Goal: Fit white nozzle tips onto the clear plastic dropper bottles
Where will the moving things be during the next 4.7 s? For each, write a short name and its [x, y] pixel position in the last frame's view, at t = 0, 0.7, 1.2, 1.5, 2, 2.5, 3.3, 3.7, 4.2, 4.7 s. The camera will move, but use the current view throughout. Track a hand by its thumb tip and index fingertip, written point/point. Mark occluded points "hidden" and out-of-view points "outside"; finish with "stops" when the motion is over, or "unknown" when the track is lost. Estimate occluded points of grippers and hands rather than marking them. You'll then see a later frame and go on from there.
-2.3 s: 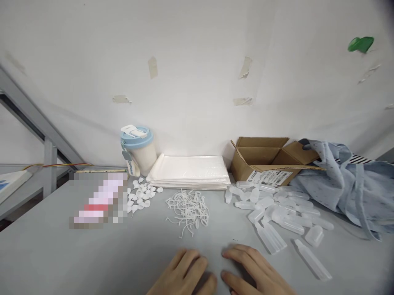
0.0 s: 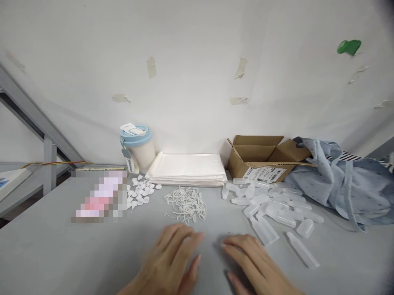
clear plastic dropper bottle: [260, 230] [259, 234] [241, 230] [203, 228] [204, 233] [206, 234] [204, 226] stops
thin white nozzle tip: hidden hidden [170, 195] [183, 213] [196, 221] [192, 219] [200, 217] stops
left hand: [192, 249]/[202, 236] [190, 210]/[196, 214] [175, 193]/[176, 197] [179, 212]/[184, 215] [191, 233]/[199, 237] [190, 229]/[198, 232] [156, 236]/[152, 246] [160, 200]/[160, 190] [188, 240]/[201, 224] [188, 244]/[202, 227]
right hand: [239, 266]/[227, 250] [261, 227]/[257, 226] [244, 234]/[234, 223] [205, 233]/[199, 220] [204, 239]/[198, 218] [208, 240]/[200, 222] [208, 233]/[202, 221] stops

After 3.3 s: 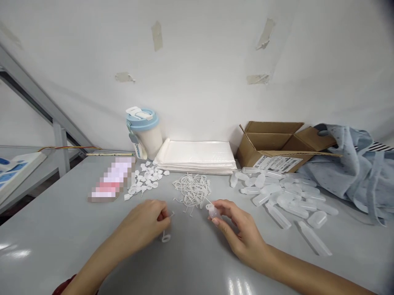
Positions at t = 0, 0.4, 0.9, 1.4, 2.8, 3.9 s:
clear plastic dropper bottle: [214, 211] [214, 210] [214, 213] [214, 213] [214, 216] [211, 221]
left hand: [165, 218]/[162, 227] [170, 186]/[169, 176] [197, 224]/[211, 210] [198, 228]/[212, 213] [203, 232]/[211, 207] [210, 225]/[207, 212]
right hand: [217, 219]/[211, 207] [217, 217]/[211, 206] [217, 219]/[212, 207] [216, 218]/[211, 206] [211, 216]/[211, 211] [208, 217]/[207, 209]

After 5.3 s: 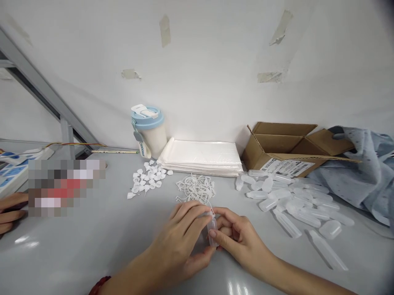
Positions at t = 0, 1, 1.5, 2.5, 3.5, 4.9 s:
clear plastic dropper bottle: [212, 231] [196, 219] [128, 231] [119, 238] stops
clear plastic dropper bottle: [247, 179] [247, 179] [247, 179] [247, 179] [247, 181] [220, 206]
thin white nozzle tip: [211, 210] [192, 193] [127, 208] [135, 212] stops
thin white nozzle tip: hidden hidden hidden hidden [181, 186] [195, 204]
left hand: [209, 236]/[216, 222] [190, 230]/[196, 211] [119, 244]/[130, 216] [187, 197]/[189, 204] [185, 185]/[184, 188] [198, 197]/[196, 199]
right hand: [208, 232]/[204, 218] [210, 233]/[203, 233] [209, 242]/[205, 244] [214, 239]/[213, 244] [238, 199]/[230, 199] [230, 217]/[238, 225]

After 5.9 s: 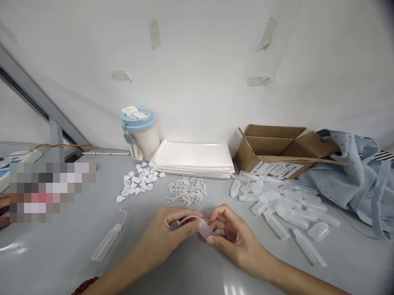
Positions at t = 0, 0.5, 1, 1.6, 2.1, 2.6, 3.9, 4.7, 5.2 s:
clear plastic dropper bottle: [205, 229] [206, 223] [210, 219] [210, 234] [138, 247] [116, 247] hidden [114, 246] [114, 246]
clear plastic dropper bottle: [235, 188] [235, 188] [235, 188] [235, 188] [235, 188] [235, 188] [236, 190] [227, 196] [221, 202]
thin white nozzle tip: [190, 218] [190, 214] [202, 201] [207, 208] [144, 216] [131, 212] [130, 217] stops
left hand: [202, 220]/[203, 222] [207, 226]/[207, 227] [203, 227]/[208, 208] [205, 241]/[217, 222] [137, 257]/[150, 227] [105, 258]/[128, 227] [184, 210]/[191, 203] [195, 209]/[204, 200] [202, 216]/[207, 212]
right hand: [207, 237]/[212, 226] [210, 233]/[201, 217] [209, 223]/[206, 210] [206, 231]/[207, 219] [211, 216]/[207, 217] [210, 219]/[208, 219] [246, 189]/[231, 190] [233, 194]/[220, 194] [225, 209]/[216, 202]

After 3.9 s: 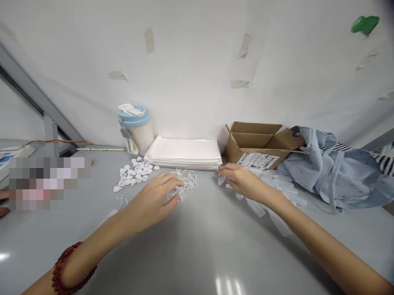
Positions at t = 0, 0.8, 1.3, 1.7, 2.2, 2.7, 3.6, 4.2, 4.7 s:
clear plastic dropper bottle: [222, 179] [214, 182] [209, 188] [205, 193] [203, 194] [208, 196] [207, 197] [204, 199] [204, 203]
left hand: [176, 193]/[183, 189] [186, 194]/[194, 187] [192, 200]/[197, 197] [200, 203]/[200, 188] [198, 206]/[203, 191] [198, 209]/[206, 198] [198, 215]/[210, 202] [197, 219]/[212, 204] [199, 215]/[209, 199]
right hand: [231, 178]/[219, 179] [219, 180]/[208, 181] [212, 193]/[205, 188] [206, 196]/[201, 190] [206, 202]/[201, 187] [209, 200]/[202, 187] [208, 203]/[202, 188] [209, 206]/[203, 188] [206, 206]/[200, 189]

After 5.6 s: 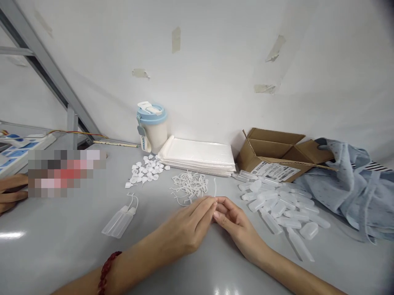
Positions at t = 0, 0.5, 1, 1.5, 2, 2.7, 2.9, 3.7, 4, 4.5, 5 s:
clear plastic dropper bottle: [215, 213] [211, 219] [217, 217] [215, 219] [150, 212] [129, 228] stops
clear plastic dropper bottle: [300, 245] [300, 245] [300, 245] [300, 245] [300, 245] [300, 245] [300, 245] [300, 245] [300, 245] [300, 245] [304, 235]
thin white nozzle tip: [215, 188] [211, 189] [216, 190] [213, 190] [159, 184] [146, 200] stops
left hand: [208, 219]/[216, 207] [211, 224]/[217, 208] [211, 222]/[218, 204] [212, 227]/[217, 208] [146, 225]/[157, 199] [117, 234]/[144, 217] [117, 235]/[143, 217] [141, 224]/[159, 203] [187, 204]/[186, 210] [194, 207]/[195, 214] [193, 202]/[197, 201]
right hand: [213, 210]/[209, 206] [213, 214]/[203, 207] [212, 227]/[205, 216] [208, 227]/[201, 220] [203, 225]/[196, 212] [202, 226]/[197, 212] [202, 227]/[198, 210] [208, 225]/[204, 207] [246, 210]/[242, 201] [277, 231]/[282, 227] [300, 236]/[298, 230]

